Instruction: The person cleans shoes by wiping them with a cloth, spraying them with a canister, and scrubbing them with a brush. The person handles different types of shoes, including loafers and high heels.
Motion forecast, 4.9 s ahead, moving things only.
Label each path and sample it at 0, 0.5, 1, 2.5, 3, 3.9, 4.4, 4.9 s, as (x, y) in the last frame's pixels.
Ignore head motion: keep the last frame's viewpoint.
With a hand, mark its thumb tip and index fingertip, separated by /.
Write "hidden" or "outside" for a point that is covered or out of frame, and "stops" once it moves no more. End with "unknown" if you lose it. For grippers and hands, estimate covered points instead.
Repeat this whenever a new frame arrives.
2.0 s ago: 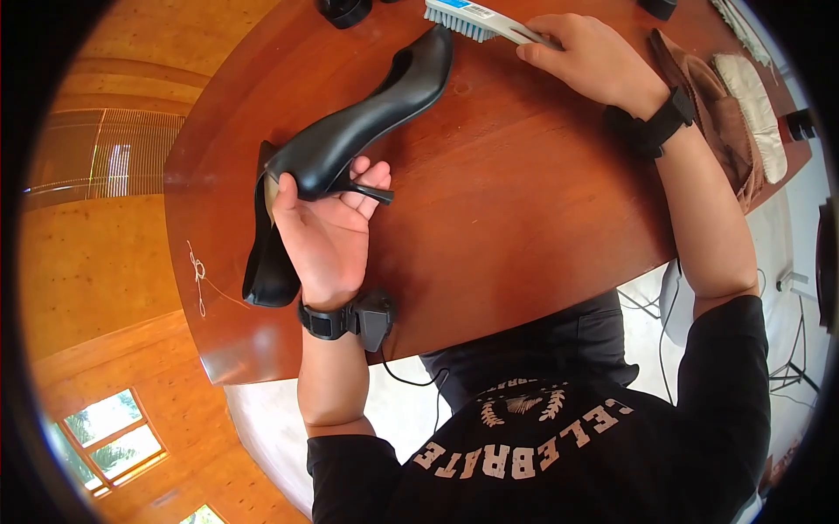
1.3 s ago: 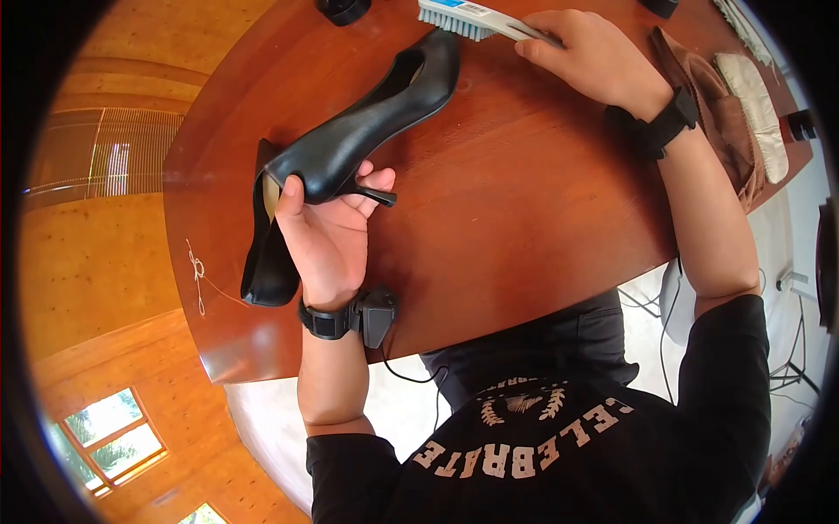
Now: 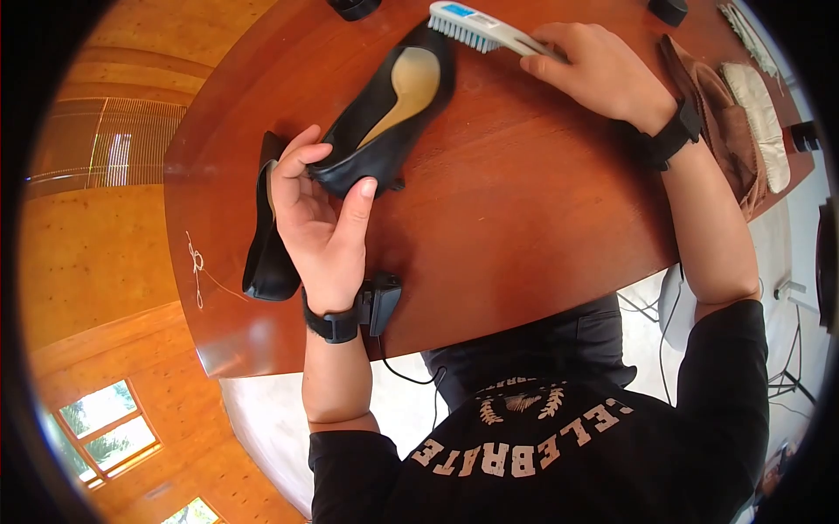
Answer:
black high-heeled shoe: (387, 118) (365, 117) (378, 114) (386, 114) (434, 95) (418, 75) (386, 44) (387, 45)
white shoe brush with blue label: (493, 33) (462, 63) (454, 54) (470, 32) outside outside outside outside
left hand: (372, 182)/(322, 144) (355, 171)/(327, 152) (345, 169)/(352, 148) (429, 175)/(372, 164) (411, 151)/(411, 96) (412, 99)/(393, 96) (376, 69)/(375, 83) (375, 68)/(377, 83)
right hand: (528, 61)/(544, 59) (509, 104)/(517, 84) (514, 105)/(503, 68) (515, 65)/(521, 50) (537, 13)/(543, 7) (540, 12)/outside (528, 33)/(521, 3) (529, 39)/outside

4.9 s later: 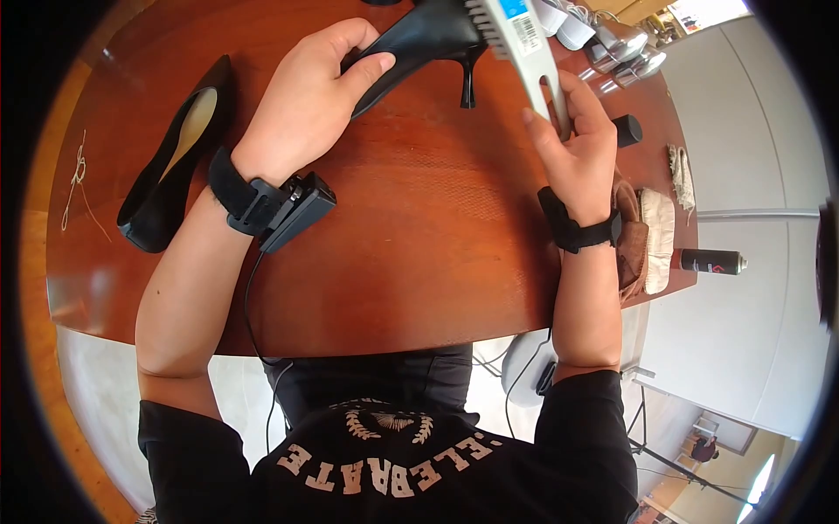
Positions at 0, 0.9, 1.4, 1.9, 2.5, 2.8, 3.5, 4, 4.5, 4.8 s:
black high-heeled shoe: (409, 46) (411, 42) (405, 78) (397, 98) (409, 88) (415, 95) (409, 93) stops
white shoe brush with blue label: (530, 50) (528, 57) (508, 68) (472, 71) (481, 66) (479, 76) (474, 76) (471, 73) (464, 77) (466, 79)
left hand: (385, 59)/(373, 71) (386, 56)/(372, 69) (400, 67)/(385, 82) (393, 83)/(394, 81) (400, 113)/(413, 85) (399, 112)/(410, 93) (393, 105)/(406, 86) (395, 111)/(397, 88) stops
right hand: (520, 111)/(537, 79) (530, 103)/(507, 98) (494, 124)/(515, 112) (491, 137)/(510, 126) (495, 125)/(510, 123) (493, 134)/(505, 128) (489, 138)/(504, 135) stops

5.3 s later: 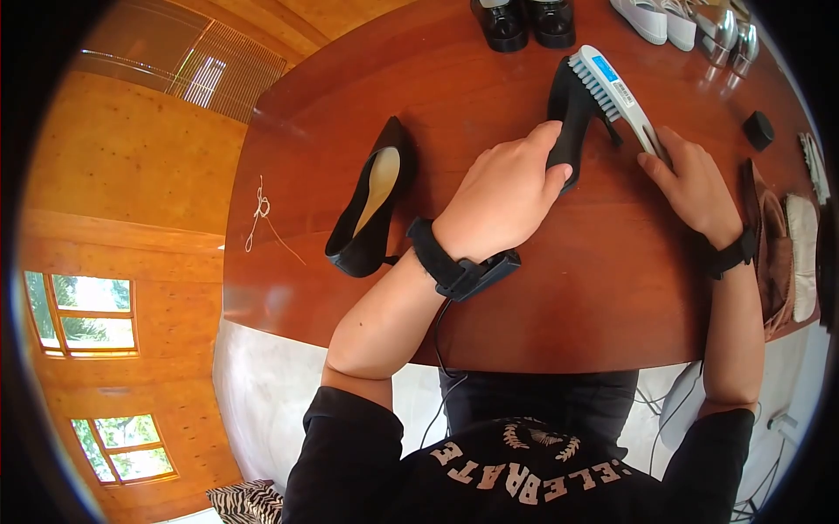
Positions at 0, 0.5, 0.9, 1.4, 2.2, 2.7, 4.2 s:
black high-heeled shoe: (573, 121) (576, 127) (588, 139) (570, 132) (560, 130) (559, 140) (559, 161)
white shoe brush with blue label: (621, 101) (632, 71) (645, 59) (610, 95) (607, 109) (595, 125) (603, 125)
left hand: (561, 169)/(555, 137) (572, 198)/(571, 157) (587, 220)/(591, 180) (568, 177)/(558, 145) (562, 161)/(545, 137) (555, 155)/(545, 132) (575, 193)/(579, 138)
right hand: (643, 155)/(658, 151) (661, 129)/(664, 127) (669, 123)/(671, 125) (641, 152)/(645, 141) (634, 167)/(644, 147) (628, 183)/(640, 166) (629, 180)/(646, 174)

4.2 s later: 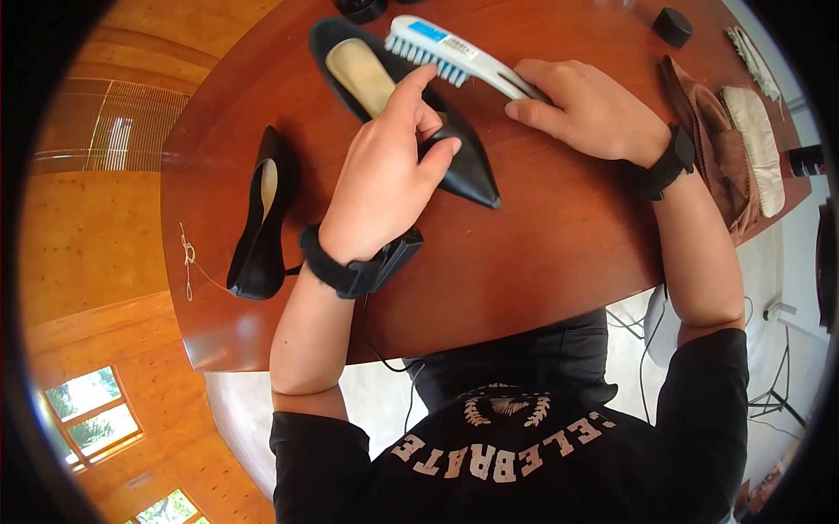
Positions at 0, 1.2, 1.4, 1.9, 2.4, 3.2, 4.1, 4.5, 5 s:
black high-heeled shoe: (419, 115) (402, 119) (404, 116) (408, 109) (397, 115) (362, 118) (358, 122) (360, 124) (365, 122)
white shoe brush with blue label: (465, 60) (484, 32) (490, 29) (486, 27) (473, 17) (490, 36) (487, 36) (482, 35) (474, 40)
left hand: (448, 144)/(437, 83) (364, 145)/(377, 119) (371, 137)/(374, 127) (367, 120)/(332, 71) (358, 135)/(303, 100) (348, 153)/(350, 132) (323, 152)/(346, 140) (303, 151)/(348, 141) (300, 150)/(347, 138)
right hand: (511, 110)/(535, 98) (515, 72)/(542, 94) (517, 66)/(545, 88) (516, 68)/(544, 87) (512, 61)/(518, 75) (524, 73)/(526, 42) (520, 70)/(527, 40) (520, 67)/(521, 37) (517, 72)/(513, 37)

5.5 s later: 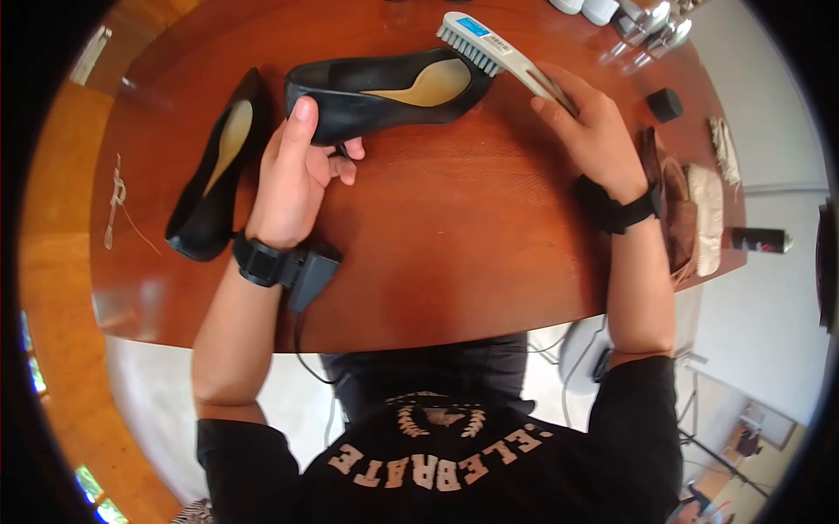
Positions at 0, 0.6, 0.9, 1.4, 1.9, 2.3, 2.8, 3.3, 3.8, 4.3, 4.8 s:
black high-heeled shoe: (391, 96) (373, 85) (369, 85) (366, 80) (371, 81) (395, 94) (403, 100) (408, 100) (412, 99) (394, 86) (372, 85)
white shoe brush with blue label: (505, 56) (520, 54) (477, 88) (525, 53) (486, 68) (517, 69) (520, 71) (528, 69) (527, 62) (538, 71) (540, 85)
left hand: (294, 94)/(352, 103) (260, 85)/(341, 94) (262, 87)/(342, 101) (260, 88)/(345, 102) (266, 85)/(345, 99) (279, 86)/(342, 99) (300, 96)/(354, 112) (315, 115)/(346, 108) (366, 152)/(335, 85) (300, 97)/(336, 94) (299, 87)/(333, 96)
right hand: (541, 95)/(542, 67) (543, 110)/(546, 73) (524, 134)/(514, 86) (541, 107)/(543, 75) (529, 119)/(523, 81) (545, 106)/(540, 90) (548, 107)/(540, 92) (544, 97)/(549, 95) (547, 91)/(551, 84) (551, 107)/(567, 106) (655, 142)/(639, 153)

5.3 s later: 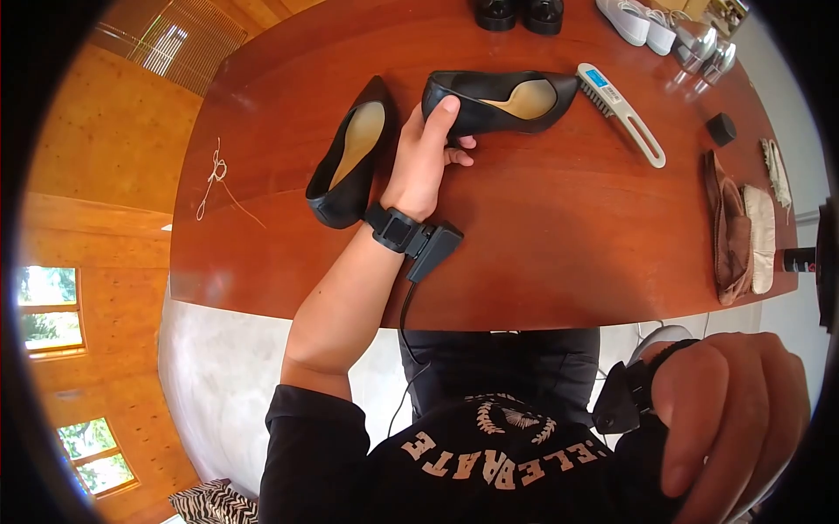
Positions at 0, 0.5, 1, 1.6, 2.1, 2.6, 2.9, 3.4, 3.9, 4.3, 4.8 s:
white shoe brush with blue label: (620, 111) (620, 111) (620, 111) (620, 111) (620, 111) (635, 104) (627, 92) (577, 116) (587, 115) (627, 90) (595, 98)
left hand: (445, 95)/(463, 106) (443, 95)/(464, 108) (442, 95)/(463, 107) (442, 96)/(464, 109) (446, 98)/(465, 110) (418, 86)/(474, 110) (412, 89)/(473, 108) (405, 91)/(472, 116) (406, 92)/(474, 115) (406, 92)/(474, 115) (424, 92)/(501, 116)

